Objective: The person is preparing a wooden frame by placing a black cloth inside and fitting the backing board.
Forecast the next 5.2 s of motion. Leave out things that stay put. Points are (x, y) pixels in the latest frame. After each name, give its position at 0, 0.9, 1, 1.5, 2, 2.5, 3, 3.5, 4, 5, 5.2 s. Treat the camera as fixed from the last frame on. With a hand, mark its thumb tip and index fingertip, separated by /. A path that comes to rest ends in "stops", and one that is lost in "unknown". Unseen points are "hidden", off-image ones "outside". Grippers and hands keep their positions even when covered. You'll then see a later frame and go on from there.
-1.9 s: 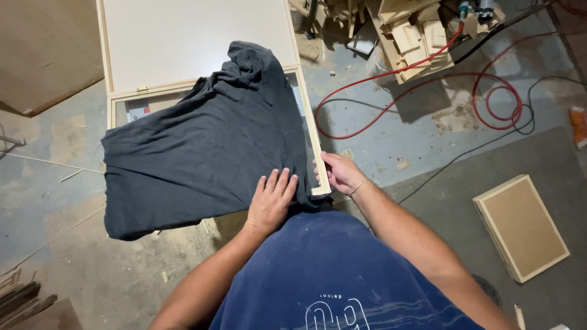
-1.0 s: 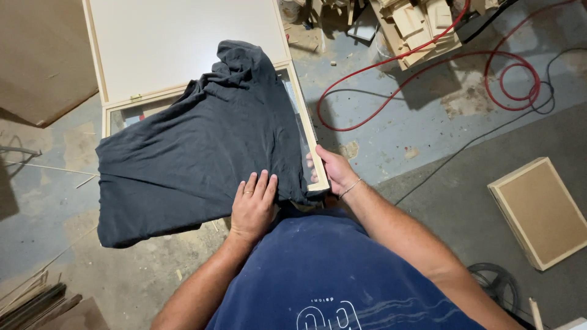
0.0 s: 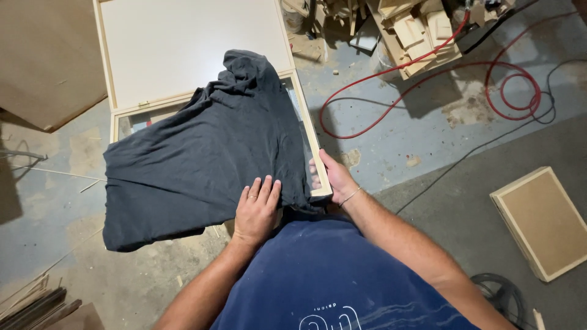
black cloth: (213, 161) (212, 162) (212, 161) (211, 158) (211, 159) (206, 168) (209, 166) (224, 168) (238, 163) (228, 167) (225, 171)
hinged wooden frame with backing board: (205, 99) (205, 97) (207, 99) (207, 98) (209, 93) (205, 90) (205, 90) (205, 90) (216, 94) (202, 55) (198, 85)
left hand: (274, 198)/(279, 181) (272, 203)/(277, 190) (273, 203)/(278, 189) (272, 204)/(276, 189) (274, 203)/(279, 189) (276, 205)/(278, 190) (274, 206)/(277, 192) (286, 215)/(272, 209) (323, 182)/(303, 175) (293, 123)/(263, 115) (275, 122)/(265, 120)
right hand: (320, 150)/(309, 163) (305, 143)/(308, 153) (300, 132)/(303, 142) (295, 96)/(295, 108) (313, 180)/(312, 182) (310, 187)/(309, 160) (290, 165)/(289, 162) (299, 168)/(306, 159) (283, 19)/(286, 25) outside (304, 36)/(301, 28)

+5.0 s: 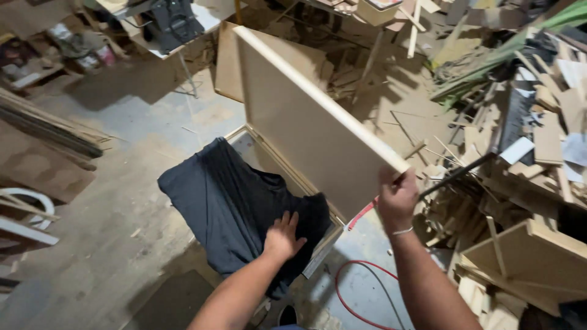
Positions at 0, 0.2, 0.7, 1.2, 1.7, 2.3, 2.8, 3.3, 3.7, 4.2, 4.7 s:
black cloth: (240, 213) (239, 212) (216, 219) (237, 210) (211, 202) (225, 230) (66, 237) (162, 285) (219, 276) (216, 284) (216, 283)
hinged wooden frame with backing board: (303, 151) (278, 161) (239, 190) (249, 168) (244, 171) (246, 180) (240, 205) (249, 207) stops
left hand: (304, 241)/(295, 214) (299, 226)/(296, 218) (289, 234)/(291, 228) (270, 224)/(268, 212) (269, 195)/(273, 187) (175, 225)/(175, 228) (9, 238)/(3, 237) (169, 234)/(173, 245) (198, 239)/(211, 249) (204, 254)/(204, 261) (206, 248)/(213, 250)
right hand: (390, 172)/(394, 179) (345, 206)/(351, 201) (257, 285)/(268, 272) (303, 240)/(312, 227) (278, 257)/(286, 244) (277, 263)/(286, 242) (251, 301)/(243, 282) (251, 305)/(237, 285) (250, 307)/(236, 284) outside (256, 323)/(249, 294)

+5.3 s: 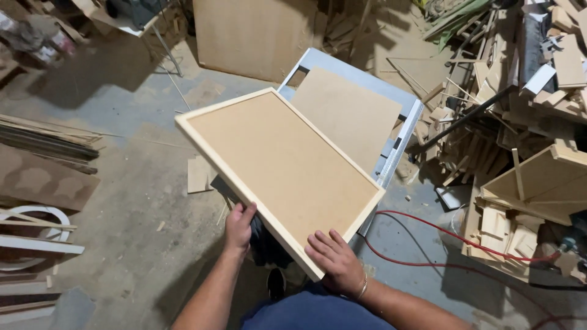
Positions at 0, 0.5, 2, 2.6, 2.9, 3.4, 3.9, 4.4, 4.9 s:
black cloth: (264, 240) (250, 194) (283, 189) stops
hinged wooden frame with backing board: (283, 174) (295, 157) (353, 116) (334, 113) (331, 109) (329, 112) (333, 116) (325, 121) (334, 126)
left hand: (253, 204)/(256, 203) (254, 146)/(255, 149) (343, 77)/(346, 42) (335, 91)/(319, 74) (331, 89)/(322, 70) (309, 86)/(320, 75) (247, 57)/(247, 53) (221, 76)/(221, 71) (231, 96)/(234, 95)
right hand: (314, 271)/(306, 248) (343, 233)/(350, 200) (419, 180)/(432, 154) (491, 133)/(465, 131) (412, 118)/(436, 104) (394, 115)/(394, 103) (483, 144)/(481, 140) (490, 154)/(492, 144) (489, 160)/(487, 146)

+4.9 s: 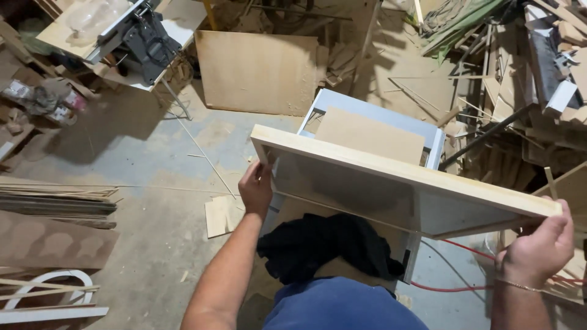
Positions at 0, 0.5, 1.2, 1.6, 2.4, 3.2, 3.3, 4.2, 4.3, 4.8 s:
hinged wooden frame with backing board: (381, 188) (381, 186) (366, 186) (354, 229) (348, 248) (364, 167) (364, 169) (359, 179) (363, 175) (357, 175)
left hand: (268, 164)/(269, 161) (271, 174)/(270, 183) (265, 162)/(273, 159) (257, 177)/(262, 187) (255, 200)/(255, 200) (253, 137)/(264, 139) (261, 142)/(269, 146) (255, 145)/(252, 140) (250, 138)/(256, 143) (245, 131)/(246, 117)
right hand: (562, 216)/(554, 199) (562, 224)/(560, 208) (408, 190)/(434, 185) (396, 271)/(401, 250) (457, 257)/(453, 276) (526, 196)/(493, 199) (517, 202)/(488, 201) (560, 201)/(536, 197) (567, 210)/(527, 191) (502, 194)/(507, 180)

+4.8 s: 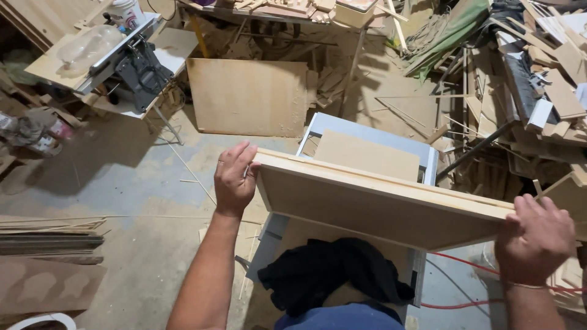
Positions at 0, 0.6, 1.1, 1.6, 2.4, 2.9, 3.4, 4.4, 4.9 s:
hinged wooden frame with backing board: (371, 202) (369, 201) (377, 200) (431, 202) (451, 199) (411, 199) (419, 208) (382, 196) (377, 198)
left hand: (257, 162)/(256, 148) (305, 169)/(294, 147) (310, 169)/(301, 148) (410, 191)/(399, 162) (481, 212)/(481, 178) (489, 212)/(481, 179) (453, 203)/(451, 178) (257, 142)/(259, 133) (249, 152)/(263, 142)
right hand: (515, 215)/(516, 200) (447, 197)/(472, 180) (411, 202)/(417, 175) (554, 222)/(557, 198) (508, 248)/(519, 220) (466, 249)/(473, 229) (518, 214)/(519, 197) (535, 202)/(529, 189) (540, 215)/(537, 197)

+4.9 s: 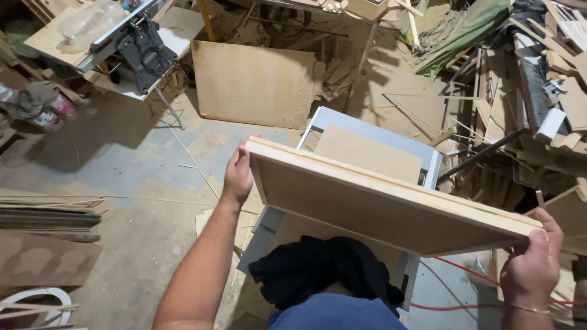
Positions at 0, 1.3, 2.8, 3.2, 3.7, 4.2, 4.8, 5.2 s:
hinged wooden frame with backing board: (371, 202) (371, 200) (364, 202) (370, 193) (383, 145) (396, 169) (421, 172) (418, 180)
left hand: (241, 146)/(258, 135) (250, 158)/(249, 145) (264, 187)/(269, 178) (240, 184)/(262, 165) (222, 94)/(247, 89) (318, 100)/(329, 104) (327, 96)/(325, 81) (324, 91)/(322, 74)
right hand: (538, 232)/(537, 213) (527, 235)/(528, 235) (387, 203)/(394, 185) (415, 211)/(422, 187) (476, 189)/(473, 182) (451, 201)/(449, 190) (521, 191)/(540, 158) (570, 142)/(581, 117)

